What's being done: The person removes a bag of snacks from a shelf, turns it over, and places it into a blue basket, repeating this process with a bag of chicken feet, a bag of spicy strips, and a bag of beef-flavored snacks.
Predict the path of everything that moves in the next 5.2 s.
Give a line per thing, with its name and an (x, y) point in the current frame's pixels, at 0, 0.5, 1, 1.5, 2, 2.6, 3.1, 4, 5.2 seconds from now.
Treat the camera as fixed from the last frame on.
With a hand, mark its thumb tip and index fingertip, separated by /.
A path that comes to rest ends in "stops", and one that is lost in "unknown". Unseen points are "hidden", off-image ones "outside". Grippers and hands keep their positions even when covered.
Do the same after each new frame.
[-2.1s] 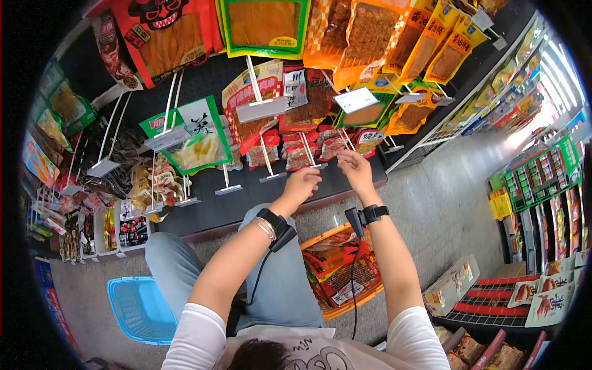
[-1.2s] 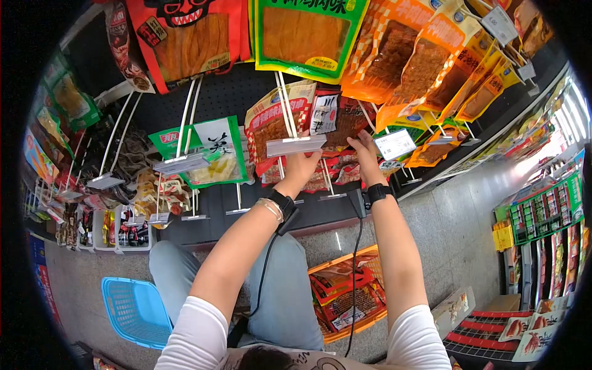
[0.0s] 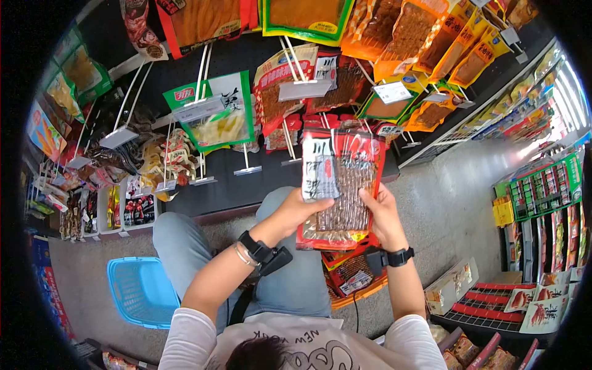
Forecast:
red-edged clear bag of spicy tofu strips: (340, 189) (281, 207) (272, 203) (265, 206) (266, 206) (262, 194) (235, 199) (265, 205) (366, 271)
left hand: (331, 203)/(332, 191) (269, 222)/(270, 211) (251, 219)/(254, 210) (242, 218)/(244, 212) (241, 217)/(244, 210) (262, 235)/(241, 196) (207, 211)/(213, 201) (230, 212)/(236, 201) (363, 257)/(364, 257)
right hand: (361, 191)/(359, 180) (304, 221)/(302, 211) (292, 221)/(292, 209) (285, 224)/(283, 213) (295, 216)/(287, 216) (266, 227)/(263, 215) (266, 215)/(273, 190) (290, 228)/(288, 213) (382, 276)/(377, 275)

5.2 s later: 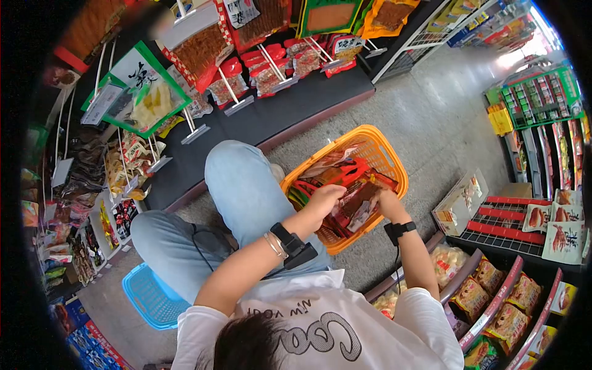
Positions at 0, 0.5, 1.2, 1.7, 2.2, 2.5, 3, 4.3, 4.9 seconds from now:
red-edged clear bag of spicy tofu strips: (359, 203) (345, 207) (345, 207) hidden hidden hidden hidden hidden hidden
left hand: (344, 190)/(347, 190) (320, 159)/(326, 158) (181, 119)/(185, 109) (128, 153)/(125, 139) (118, 134)/(117, 118) (111, 151)/(109, 133) (37, 211)/(34, 186) unknown
right hand: (379, 206)/(374, 205) (359, 159)/(357, 154) (242, 102)/(236, 90) (176, 111)/(167, 95) (163, 97)/(161, 84) (151, 103)/(154, 83) (75, 108)/(78, 96) unknown

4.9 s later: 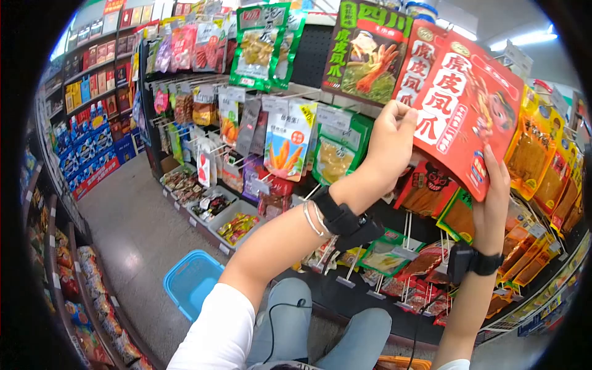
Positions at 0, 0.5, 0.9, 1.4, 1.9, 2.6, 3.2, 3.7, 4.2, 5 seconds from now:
red chicken feet pouch: (465, 111) (344, 261) (319, 279) (277, 268) (239, 261) (272, 282) (279, 278) (253, 279) (210, 286) (236, 312)
left hand: (413, 110)/(414, 117) (325, 290)/(327, 280) (301, 312)/(303, 298) (258, 303)/(259, 290) (212, 306)/(211, 286) (270, 308)/(267, 294) (274, 302)/(272, 290) (245, 298)/(239, 285) (213, 296)/(208, 286) (235, 314)/(236, 317)
right hand: (491, 150)/(481, 141) (362, 286)/(358, 281) (322, 306)/(325, 293) (281, 302)/(282, 287) (240, 306)/(240, 290) (285, 299)/(285, 294) (285, 301)/(286, 288) (260, 297)/(260, 289) (224, 281)/(224, 277) (245, 298)/(246, 297)

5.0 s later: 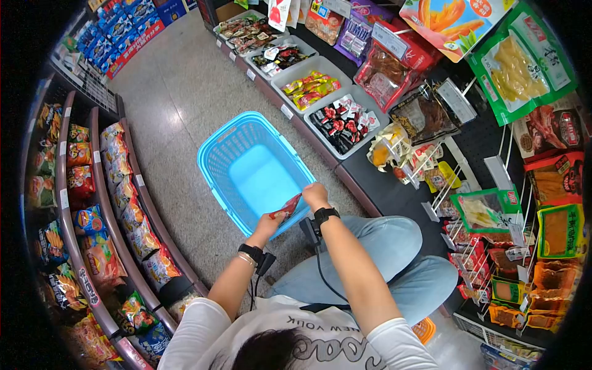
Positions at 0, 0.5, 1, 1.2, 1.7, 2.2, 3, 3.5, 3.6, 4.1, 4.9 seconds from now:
red chicken feet pouch: (287, 209) (295, 227) (300, 226) stops
left hand: (285, 213)/(285, 214) (292, 229)/(292, 228) (296, 236)/(298, 232) (300, 245)/(298, 236) (305, 234)/(293, 221) (429, 232)/(432, 206) unknown
right hand: (304, 191)/(305, 190) (315, 206)/(317, 206) (306, 210)/(309, 210) (305, 212)/(310, 214) (314, 197)/(315, 201) (441, 202)/(430, 192) unknown

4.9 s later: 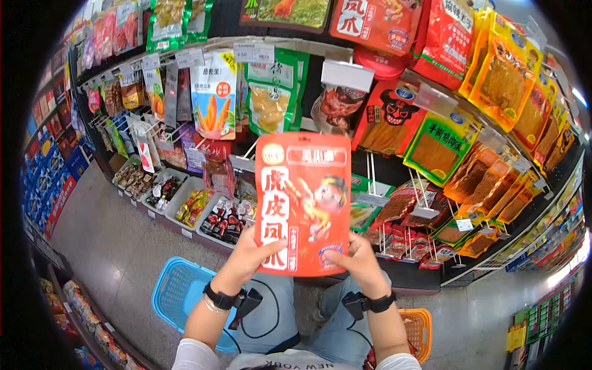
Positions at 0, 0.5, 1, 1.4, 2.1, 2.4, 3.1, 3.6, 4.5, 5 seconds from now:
red chicken feet pouch: (302, 204) (306, 209) (254, 221) (242, 230) (123, 270) (150, 281) (162, 289) (198, 302) (211, 303) (211, 303)
left hand: (286, 243)/(286, 225) (302, 277)/(277, 226) (245, 248)/(254, 240) (229, 256)/(242, 250) (129, 290)/(128, 281) (175, 303)/(168, 294) (179, 300)/(158, 283) (212, 310)/(210, 309) (228, 315)/(225, 315) (231, 319)/(228, 317)
right hand: (326, 255)/(325, 236) (291, 256)/(297, 238) (290, 248)/(304, 221) (282, 256)/(283, 244) (172, 274)/(165, 252) (159, 267)/(166, 260) (186, 290)/(182, 291) (216, 299)/(215, 299) (224, 302)/(226, 303) (227, 304)/(225, 306)

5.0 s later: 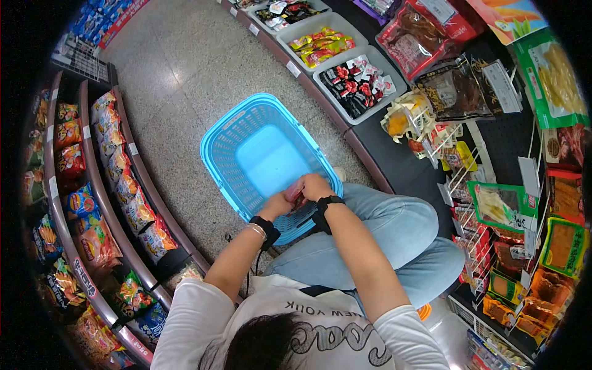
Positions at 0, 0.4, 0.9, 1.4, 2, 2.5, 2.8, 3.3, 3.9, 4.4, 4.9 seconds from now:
red chicken feet pouch: (293, 192) (295, 191) (295, 219) stops
green and brown chicken feet pouch: hidden hidden hidden hidden hidden hidden hidden hidden hidden (516, 204) (502, 148)
left hand: (294, 206)/(290, 199) (302, 202)/(289, 189) (297, 191)/(287, 180) (342, 155)/(336, 136) unknown
right hand: (304, 189)/(300, 189) (299, 183)/(297, 182) (301, 170)/(298, 166) (350, 155)/(352, 148) unknown

